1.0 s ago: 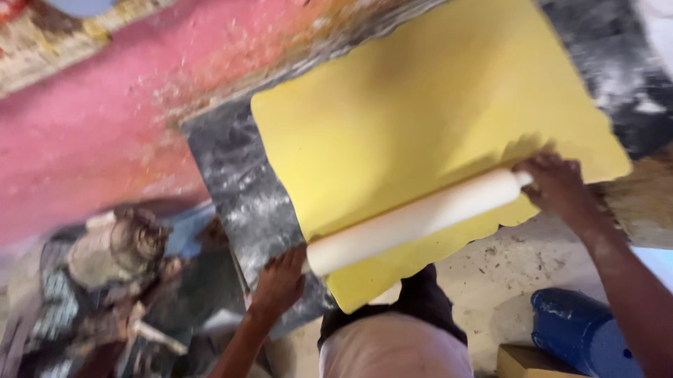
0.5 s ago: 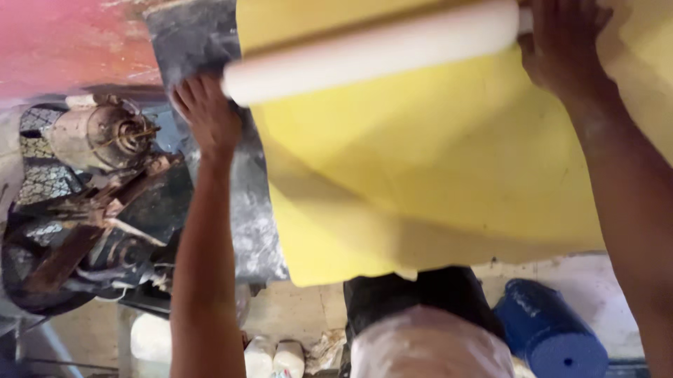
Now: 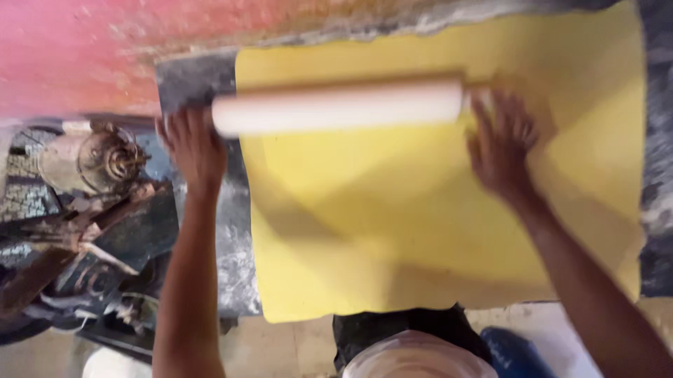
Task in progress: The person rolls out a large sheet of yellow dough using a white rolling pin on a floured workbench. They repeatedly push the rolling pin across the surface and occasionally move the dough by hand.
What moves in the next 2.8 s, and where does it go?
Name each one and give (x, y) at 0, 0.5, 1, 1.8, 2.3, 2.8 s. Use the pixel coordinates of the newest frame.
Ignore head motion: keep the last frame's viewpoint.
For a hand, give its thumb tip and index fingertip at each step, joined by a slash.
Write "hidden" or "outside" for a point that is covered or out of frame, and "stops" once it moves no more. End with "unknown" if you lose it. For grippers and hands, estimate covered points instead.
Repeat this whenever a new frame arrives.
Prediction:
white rolling pin: (339, 108) (385, 263) (407, 123) (403, 188) (531, 255) (548, 91)
left hand: (205, 131)/(201, 104) (243, 283)/(254, 261) (262, 148)/(265, 121) (259, 195)/(262, 174) (368, 276)/(379, 256) (395, 102)/(402, 79)
right hand: (471, 135)/(479, 98) (521, 265)/(521, 245) (549, 130)/(548, 106) (534, 202)/(537, 176) (670, 254)/(671, 235) (672, 115)/outside

